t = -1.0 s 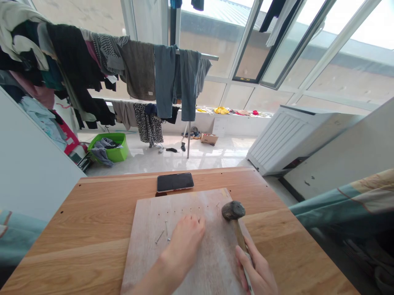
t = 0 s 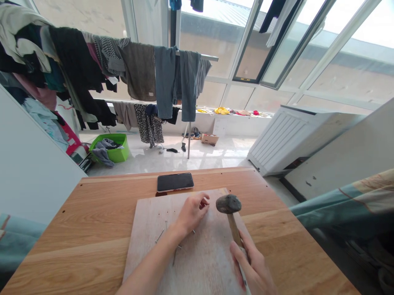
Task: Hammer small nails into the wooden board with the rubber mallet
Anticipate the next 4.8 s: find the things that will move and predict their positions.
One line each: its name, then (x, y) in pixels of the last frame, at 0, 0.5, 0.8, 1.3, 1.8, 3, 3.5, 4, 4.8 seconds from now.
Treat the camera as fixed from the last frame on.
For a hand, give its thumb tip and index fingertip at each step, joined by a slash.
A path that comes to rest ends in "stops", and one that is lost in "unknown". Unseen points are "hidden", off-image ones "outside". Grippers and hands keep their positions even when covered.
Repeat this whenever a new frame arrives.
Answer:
rubber mallet: (235, 230) (225, 227) (231, 230) (232, 233) (226, 232) (223, 237) (225, 238) (219, 235) (211, 231)
small metal nail: (194, 232) (194, 232) (196, 221) (200, 205) stops
left hand: (206, 207)/(211, 202) (205, 210)/(210, 201) (192, 235)/(196, 241) (199, 206)/(203, 207) (197, 209)/(204, 201) (174, 245)/(182, 249) (185, 209)/(194, 205) (189, 208)/(197, 205) (191, 209)/(195, 203)
right hand: (232, 239)/(228, 231) (221, 235)/(219, 227) (227, 239)/(224, 230) (228, 243)/(223, 234) (223, 240)/(219, 232) (220, 250)/(219, 237) (224, 251)/(222, 237) unknown

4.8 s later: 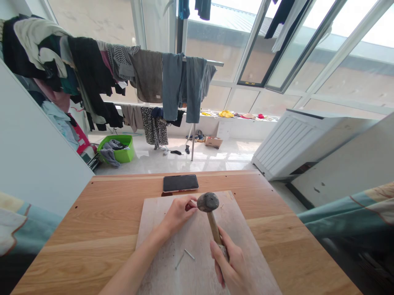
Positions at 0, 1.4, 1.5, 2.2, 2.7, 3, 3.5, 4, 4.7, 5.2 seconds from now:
rubber mallet: (215, 232) (226, 237) (227, 238) (221, 234) (210, 230) (209, 230) (204, 232) (210, 236) (213, 237) (208, 233)
small metal nail: (190, 255) hidden hidden (187, 207) stops
small metal nail: hidden (171, 227) (171, 227) hidden hidden hidden hidden hidden (178, 209) (178, 209)
left hand: (196, 209)/(200, 204) (200, 268)/(195, 265) (191, 249)/(192, 254) (186, 209)/(189, 209) (184, 211)/(189, 208) (184, 212)/(189, 206) (185, 212)/(190, 201) (166, 233)/(176, 233) (177, 210)/(181, 211) (176, 210)/(182, 210)
right hand: (212, 237)/(208, 227) (223, 247)/(218, 238) (224, 248)/(220, 239) (218, 243)/(213, 234) (207, 237)/(204, 227) (205, 237)/(202, 227) (200, 243)/(201, 230) (206, 247)/(204, 236) (208, 249)/(209, 237) (203, 243)/(204, 235)

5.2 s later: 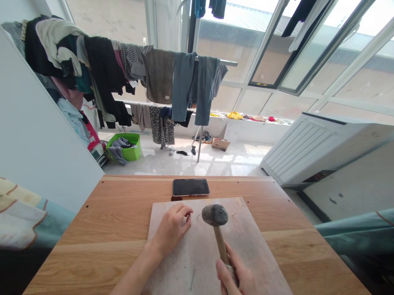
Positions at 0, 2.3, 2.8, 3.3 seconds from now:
rubber mallet: (221, 244) hidden hidden (205, 246)
small metal nail: (193, 279) (182, 215) stops

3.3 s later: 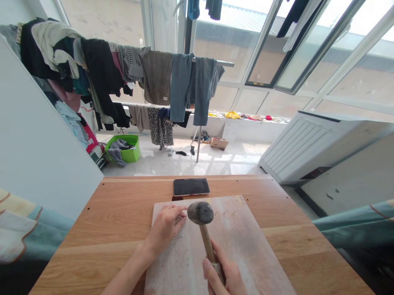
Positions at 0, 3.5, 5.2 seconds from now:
small metal nail: (179, 238) (174, 217) (182, 219)
left hand: (182, 217)/(189, 210) (175, 219)/(178, 213) (168, 229)/(171, 215)

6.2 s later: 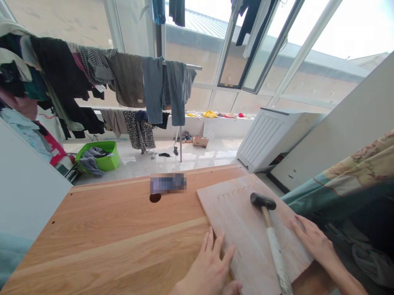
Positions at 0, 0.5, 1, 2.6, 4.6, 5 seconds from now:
rubber mallet: (270, 227) (270, 227) (197, 245) (212, 238) stops
pale wooden board: (254, 230) (227, 235) (184, 241) (184, 235) (100, 270) (177, 246)
left hand: (236, 289)/(233, 247) (191, 271)/(191, 244) (133, 277)/(139, 253) (171, 204)/(173, 202) unknown
right hand: (293, 220)/(292, 217) (273, 234)/(270, 229) (204, 229)/(203, 212) unknown

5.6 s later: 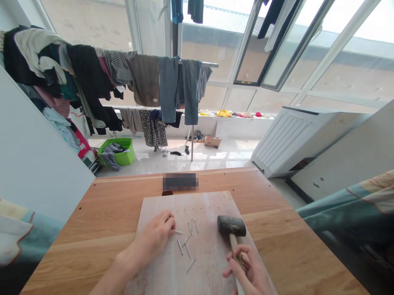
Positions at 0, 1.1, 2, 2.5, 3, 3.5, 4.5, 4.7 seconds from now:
rubber mallet: (235, 248) (244, 244) (240, 235) (238, 229) (237, 227) (238, 227) (232, 223) (231, 222)
left hand: (171, 228)/(174, 235) (220, 205)/(224, 208) (220, 208)/(224, 195) (220, 209)/(219, 199) (200, 237)/(208, 232) (206, 213)/(213, 214) (209, 207)/(213, 201) (210, 207)/(213, 201)
right hand: (230, 254)/(230, 258) (235, 244)/(234, 240) unknown

